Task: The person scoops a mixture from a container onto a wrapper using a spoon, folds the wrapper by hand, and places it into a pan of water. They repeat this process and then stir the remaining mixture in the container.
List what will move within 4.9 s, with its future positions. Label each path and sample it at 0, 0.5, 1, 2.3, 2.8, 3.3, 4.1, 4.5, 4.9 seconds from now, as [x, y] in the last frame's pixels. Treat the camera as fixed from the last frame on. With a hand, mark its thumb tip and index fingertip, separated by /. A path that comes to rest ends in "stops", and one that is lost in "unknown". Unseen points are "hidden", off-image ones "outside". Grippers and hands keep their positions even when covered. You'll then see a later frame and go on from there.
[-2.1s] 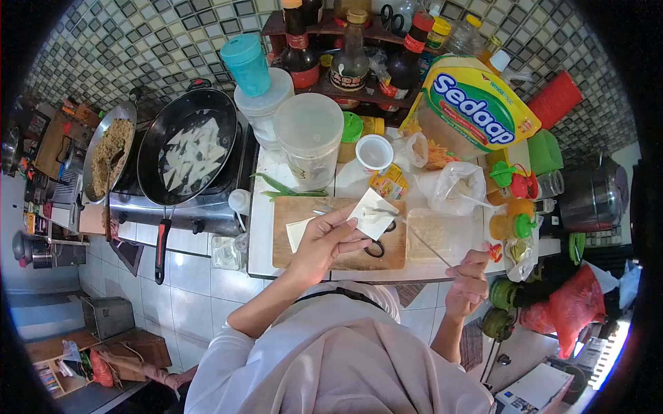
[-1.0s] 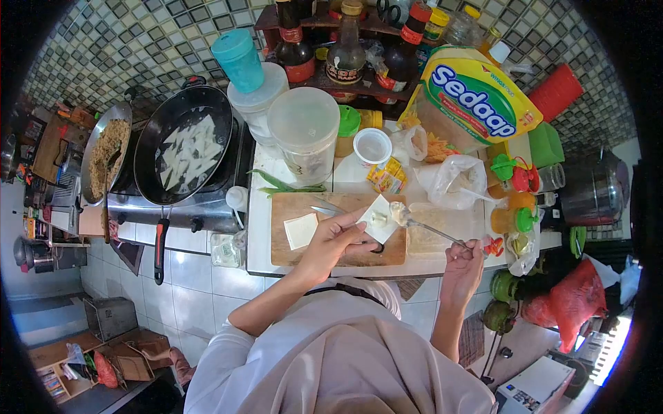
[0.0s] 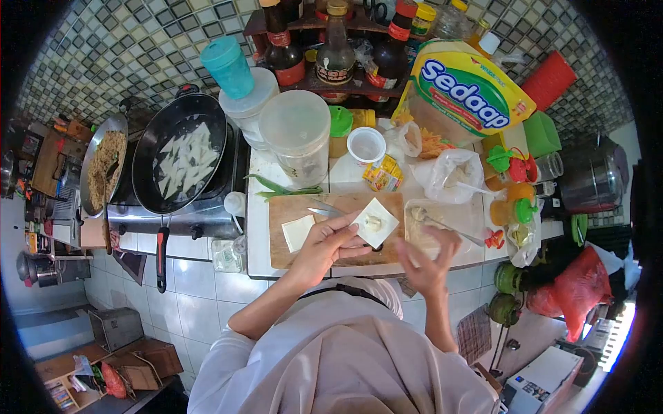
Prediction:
white dumpling wrapper with filling: [375, 223] [376, 224] [373, 226] [364, 236] [360, 236] [366, 232] stops
left hand: [353, 225]/[365, 212] [363, 235]/[372, 215] [371, 243]/[372, 221] [374, 239]/[379, 223] [369, 240]/[375, 228] [357, 229]/[361, 218] [351, 223]/[362, 219] [351, 226]/[363, 223] [365, 240]/[370, 235]
right hand: [409, 245]/[412, 236] [382, 249]/[386, 240] [386, 230]/[393, 225] [378, 234]/[383, 232] [375, 235]/[378, 226] [381, 233]/[386, 231] stops

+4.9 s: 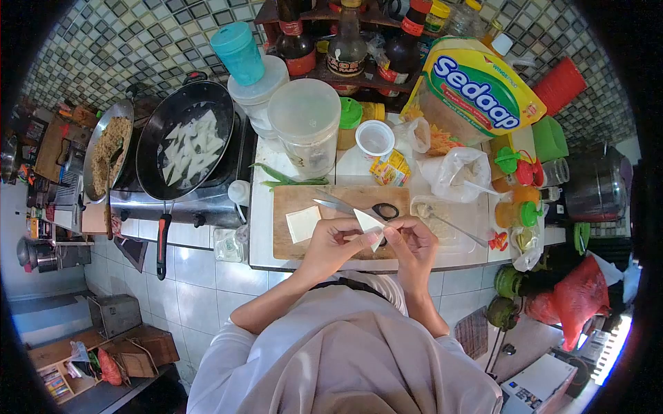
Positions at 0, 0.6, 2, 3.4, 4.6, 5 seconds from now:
white dumpling wrapper with filling: [370, 226] [374, 223] [226, 164] [182, 116] hidden hidden
left hand: [371, 233]/[376, 229] [378, 245]/[384, 242] [240, 166]/[233, 156] [174, 115]/[176, 111] [314, 240]/[309, 207] [310, 236]/[303, 217]
right hand: [386, 232]/[390, 228] [390, 228]/[392, 225] [415, 216]/[411, 213] [449, 199]/[447, 199] [480, 232]/[489, 225] [466, 222]/[458, 219]

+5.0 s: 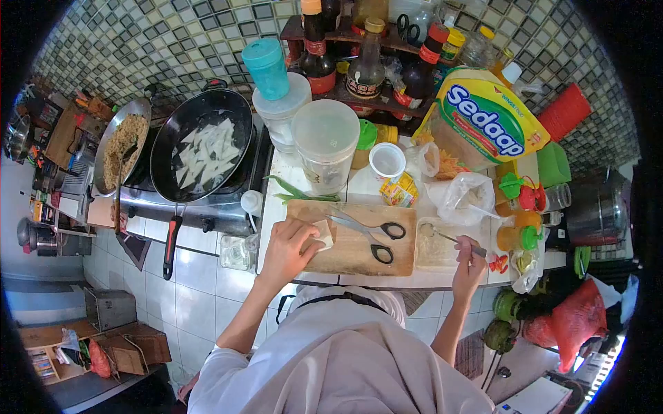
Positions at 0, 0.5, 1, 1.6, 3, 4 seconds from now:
long metal spoon: [454, 240] [464, 247] [475, 254] [466, 250] [440, 261] [451, 260]
left hand: [321, 249]/[316, 231] [315, 249]/[319, 236] [374, 264]/[374, 233] [417, 274]/[437, 213] [419, 274]/[432, 210] [419, 274]/[431, 209]
right hand: [468, 243]/[461, 240] [481, 248]/[470, 249] [492, 260]/[483, 258] [476, 260]/[467, 261] [436, 285]/[439, 274] [452, 280]/[453, 274]

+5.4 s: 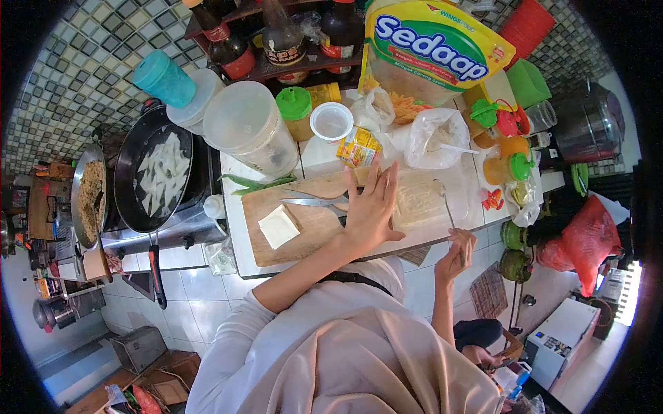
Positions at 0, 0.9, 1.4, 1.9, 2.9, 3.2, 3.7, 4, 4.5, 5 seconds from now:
long metal spoon: [450, 214] [426, 228] [438, 234] [453, 226] [433, 231] [435, 233] [452, 226] [460, 216] [458, 214] [448, 225]
right hand: [457, 237]/[451, 239] [437, 253]/[432, 254] [452, 250]/[442, 252] [465, 244]/[454, 246] [456, 248]/[445, 250] [459, 246]/[448, 251] [480, 242]/[468, 244] [482, 233]/[468, 235] [474, 229]/[463, 230] [474, 237]/[462, 241]

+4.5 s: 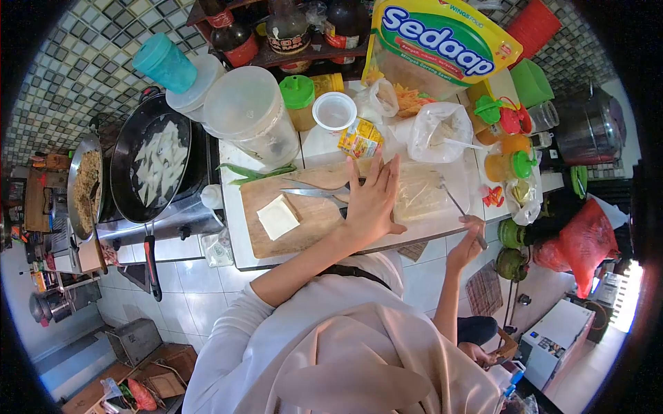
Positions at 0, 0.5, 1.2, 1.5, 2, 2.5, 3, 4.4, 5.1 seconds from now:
long metal spoon: [460, 209] [450, 220] [427, 204] [425, 215] [425, 226] [422, 224] [423, 221] [440, 200] [449, 203]
right hand: [476, 225]/[464, 226] [475, 232]/[463, 237] [442, 215]/[438, 216] [429, 241]/[431, 229] [438, 251]/[436, 240] [429, 250]/[428, 239] [432, 248]/[431, 243] [464, 209]/[452, 210] [477, 203]/[462, 211]

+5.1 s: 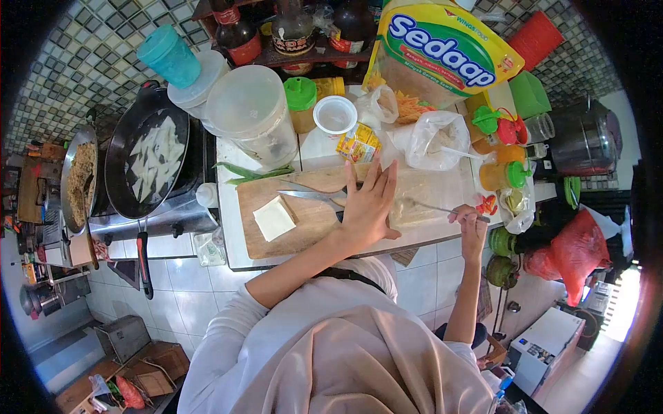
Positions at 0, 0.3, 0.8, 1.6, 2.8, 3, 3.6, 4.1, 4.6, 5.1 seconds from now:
long metal spoon: [444, 210] [437, 208] [437, 209] [437, 193] [440, 199] [433, 211] [438, 205] [444, 200] [468, 197] [471, 196]
left hand: [395, 234]/[393, 164] [397, 234]/[393, 164] [397, 234]/[392, 164] [399, 235]/[396, 164] [398, 235]/[397, 162] [399, 234]/[393, 163] [398, 236]/[394, 164] [398, 235]/[394, 163] [361, 222]/[348, 173] [275, 242]/[261, 211]
right hand: [472, 211]/[456, 218] [466, 219]/[448, 221] [469, 198]/[452, 218] [459, 193]/[443, 199] [457, 206]/[445, 207] [449, 209]/[440, 214] [465, 191]/[446, 204] [469, 183]/[455, 195] [499, 186]/[490, 192] [502, 188]/[491, 194]

